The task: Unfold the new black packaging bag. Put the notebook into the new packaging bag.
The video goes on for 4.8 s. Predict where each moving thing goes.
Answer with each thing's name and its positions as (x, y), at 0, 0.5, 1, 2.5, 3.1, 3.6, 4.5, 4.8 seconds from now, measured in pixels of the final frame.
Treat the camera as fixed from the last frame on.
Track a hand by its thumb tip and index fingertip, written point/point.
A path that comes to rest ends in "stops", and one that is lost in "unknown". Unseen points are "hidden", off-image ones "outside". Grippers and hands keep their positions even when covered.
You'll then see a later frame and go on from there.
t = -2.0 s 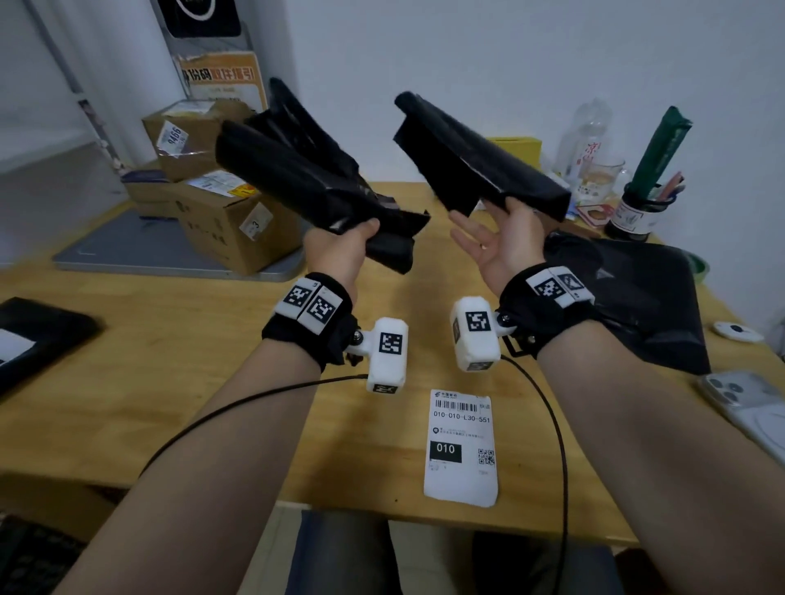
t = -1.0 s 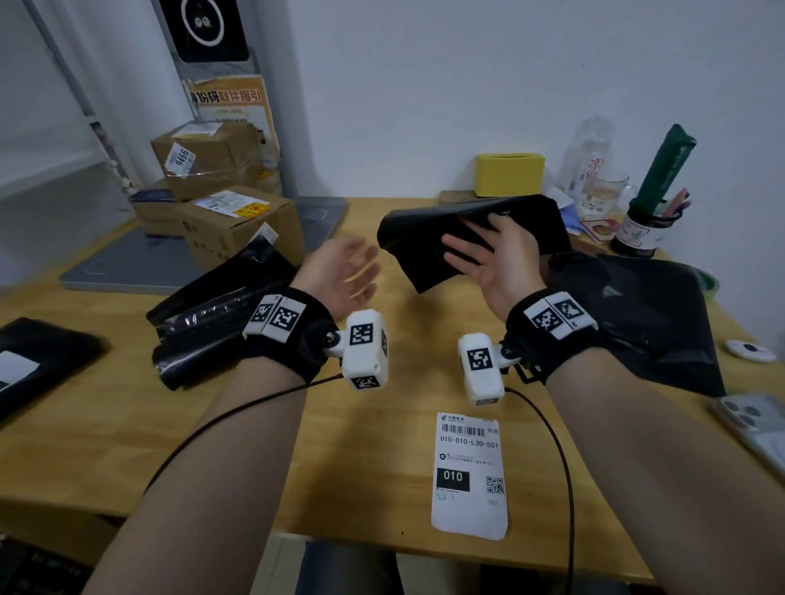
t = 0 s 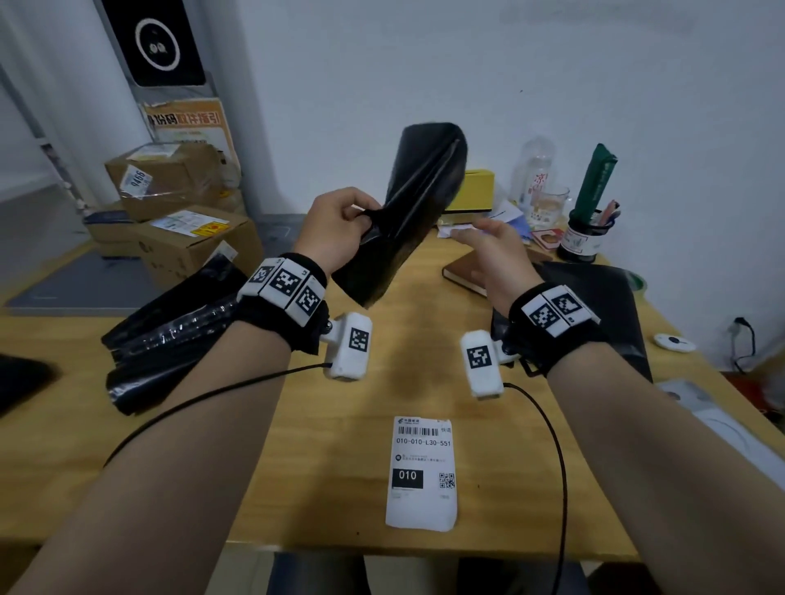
new black plastic mailer bag: (407, 211) (400, 223) (403, 282) (382, 280) (392, 304) stops
brown leather notebook: (472, 272) (472, 272) (472, 272) (472, 272) (472, 272) (472, 272) (494, 244) (481, 239)
wrinkled old black mailer bag: (595, 313) (595, 313) (595, 313) (595, 313) (595, 313) (565, 316) (560, 315) (557, 314)
left hand: (364, 221)/(381, 212) (329, 197)/(346, 186) (378, 250)/(380, 238) (389, 310)/(389, 305) (397, 292)/(409, 289) (453, 270)/(454, 268) (463, 256)/(455, 264) (455, 254)/(442, 258)
right hand: (452, 228)/(470, 222) (446, 234)/(450, 242) (433, 267)/(428, 277) (446, 265)/(444, 262) (444, 267)/(436, 266) (510, 267)/(520, 275) (501, 268)/(515, 273) (500, 261)/(511, 274)

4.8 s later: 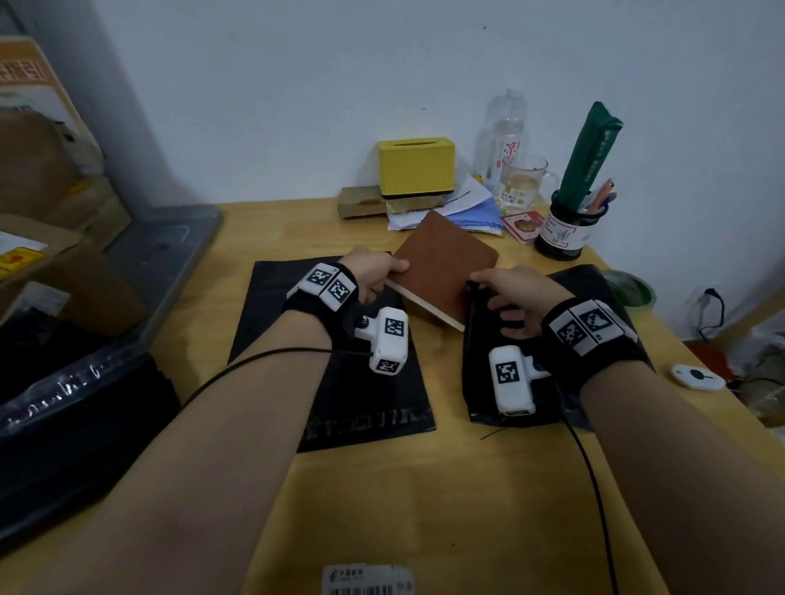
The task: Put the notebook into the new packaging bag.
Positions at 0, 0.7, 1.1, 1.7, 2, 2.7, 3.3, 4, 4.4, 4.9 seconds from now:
new black plastic mailer bag: (329, 350) (329, 350) (329, 350) (308, 368) (313, 353) (305, 350) (300, 331) (299, 335) (293, 336) (289, 325)
brown leather notebook: (442, 265) (320, 246) (333, 326) (346, 321) (354, 308) (352, 326) (424, 379) (394, 437) (384, 441) (372, 424)
wrinkled old black mailer bag: (546, 343) (574, 379) stops
left hand: (408, 265)/(390, 271) (290, 262)/(280, 277) (230, 322)/(265, 339) (296, 356)/(299, 351) (339, 410)/(337, 377) (338, 380)/(324, 369) (323, 361)/(294, 374) (321, 355)/(315, 348) (334, 370)/(328, 361) (334, 374)/(320, 352)
right hand: (468, 274)/(483, 286) (395, 236)/(363, 272) (383, 315)/(377, 325) (381, 324)/(371, 334) (387, 314)/(372, 323) (387, 330)/(380, 328) (485, 359)/(481, 364) (465, 401)/(473, 424) (437, 416)/(443, 437) (417, 414)/(425, 427)

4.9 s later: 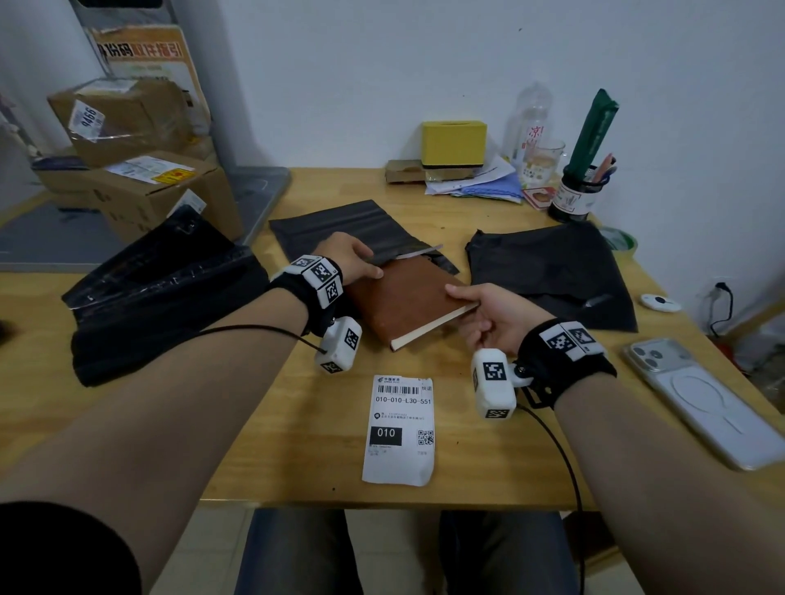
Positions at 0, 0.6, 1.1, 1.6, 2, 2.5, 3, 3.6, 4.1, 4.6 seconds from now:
new black plastic mailer bag: (353, 239) (354, 239) (355, 241) (354, 243) (354, 244) (349, 246) (353, 251) (350, 251) (352, 245) (365, 214)
brown leather notebook: (411, 298) (411, 302) (411, 304) (410, 298) (410, 292) (410, 291) (400, 304) (394, 305) (394, 305) (384, 259)
left hand: (384, 272)/(374, 260) (384, 269)/(368, 266) (383, 269)/(374, 267) (389, 256)/(383, 255) (390, 258)/(386, 259) (397, 254)/(397, 255) (363, 275)/(368, 267) (332, 298)/(324, 298) (325, 296)/(329, 303) (320, 253)/(317, 255)
right hand: (443, 292)/(447, 305) (444, 298)/(448, 311) (447, 297)/(449, 313) (439, 287)/(444, 300) (436, 287)/(440, 302) (432, 285)/(434, 299) (429, 290)/(444, 312) (436, 267)/(441, 274) (433, 265)/(434, 275) (440, 225)/(440, 231)

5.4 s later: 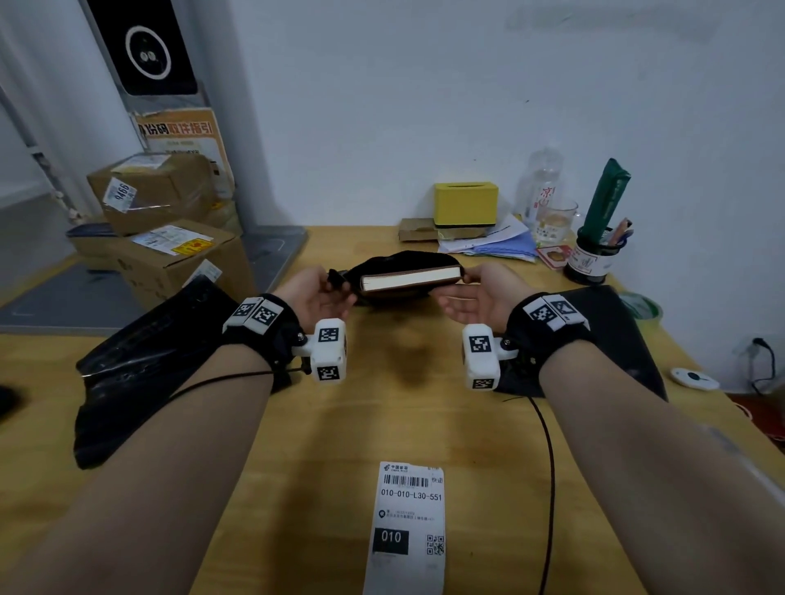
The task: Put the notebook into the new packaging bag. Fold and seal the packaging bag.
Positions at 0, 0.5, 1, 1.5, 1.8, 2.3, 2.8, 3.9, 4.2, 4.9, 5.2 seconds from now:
new black plastic mailer bag: (397, 277) (385, 291) (393, 284) (399, 272) (404, 269) (400, 218) (398, 220) (401, 343) (390, 336) (401, 328) (401, 333)
brown leather notebook: (411, 280) (402, 278) (402, 255) hidden hidden hidden hidden hidden hidden hidden hidden
left hand: (331, 288)/(330, 286) (345, 291)/(354, 315) (324, 259)/(334, 267) (323, 215)/(336, 221) (322, 186)/(336, 194) (314, 124)/(325, 131) (337, 188)/(341, 193) (343, 383)/(342, 395) (343, 389)/(343, 394) (381, 371)/(385, 373) (385, 368)/(388, 365)
right hand: (465, 278)/(444, 282) (458, 275)/(457, 277) (465, 250)/(461, 261) (489, 213)/(475, 224) (499, 187)/(484, 197) (496, 121)/(481, 138) (476, 187)/(472, 194) (488, 311)/(493, 328) (397, 328)/(385, 346) (392, 358)/(385, 366) (392, 356)/(384, 367)

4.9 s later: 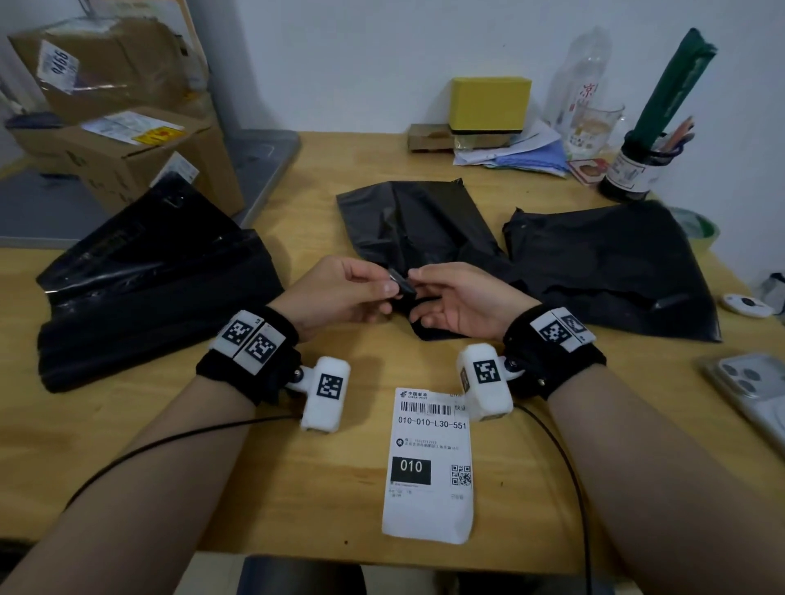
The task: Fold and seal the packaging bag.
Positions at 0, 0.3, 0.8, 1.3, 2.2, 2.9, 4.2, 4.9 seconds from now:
new black plastic mailer bag: (421, 239) (419, 245) (421, 247) (420, 249) (414, 250) (415, 249) (411, 264) (407, 274)
thin translucent adhesive liner strip: hidden hidden hidden hidden hidden hidden (497, 280) (514, 337)
left hand: (395, 288)/(400, 291) (400, 286)/(403, 283) (393, 284)/(399, 289) (385, 290)/(385, 297) (391, 288)/(365, 305) (393, 290)/(377, 304) (352, 322)/(337, 337) (307, 325)/(294, 339)
right hand: (408, 275)/(400, 284) (408, 271)/(399, 285) (402, 290)/(395, 295) (404, 284)/(402, 290) (395, 287)/(396, 299) (391, 293)/(388, 301) (544, 264)/(541, 278) (543, 311)/(545, 323)

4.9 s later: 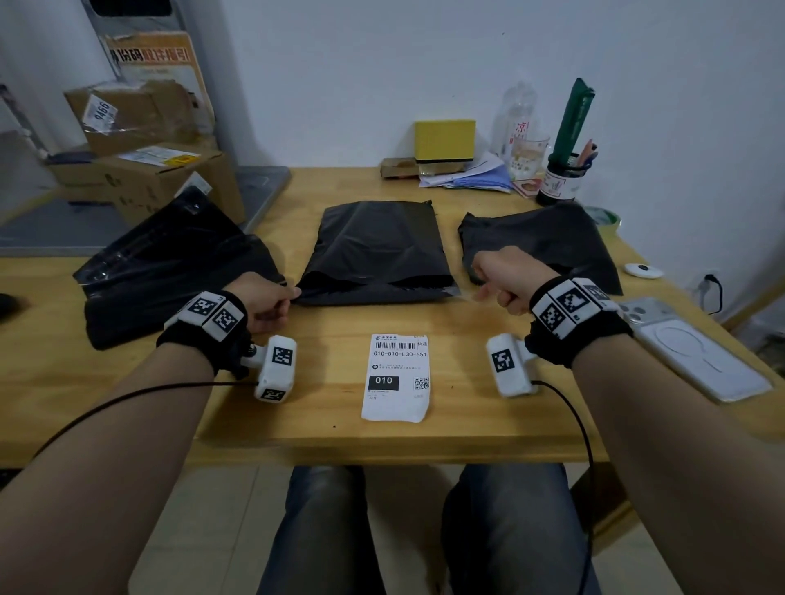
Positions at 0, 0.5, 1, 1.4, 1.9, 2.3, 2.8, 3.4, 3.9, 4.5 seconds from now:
thin translucent adhesive liner strip: (461, 292) (476, 264) hidden hidden hidden hidden hidden hidden hidden hidden
left hand: (300, 295)/(291, 303) (299, 293)/(290, 300) (289, 266)/(297, 266) (311, 277)/(311, 277) (299, 287)/(316, 286) (299, 277)/(323, 280) (295, 297)/(317, 286) (313, 285)/(310, 292) (310, 293)/(289, 305) (315, 301)/(289, 304)
right hand: (479, 269)/(482, 279) (480, 255)/(490, 265) (497, 264)/(475, 251) (438, 266)/(434, 281) (454, 282)/(440, 282) (468, 282)/(442, 279) (467, 294)/(437, 281) (445, 286)/(450, 292) (445, 285)/(466, 299) (447, 295)/(471, 294)

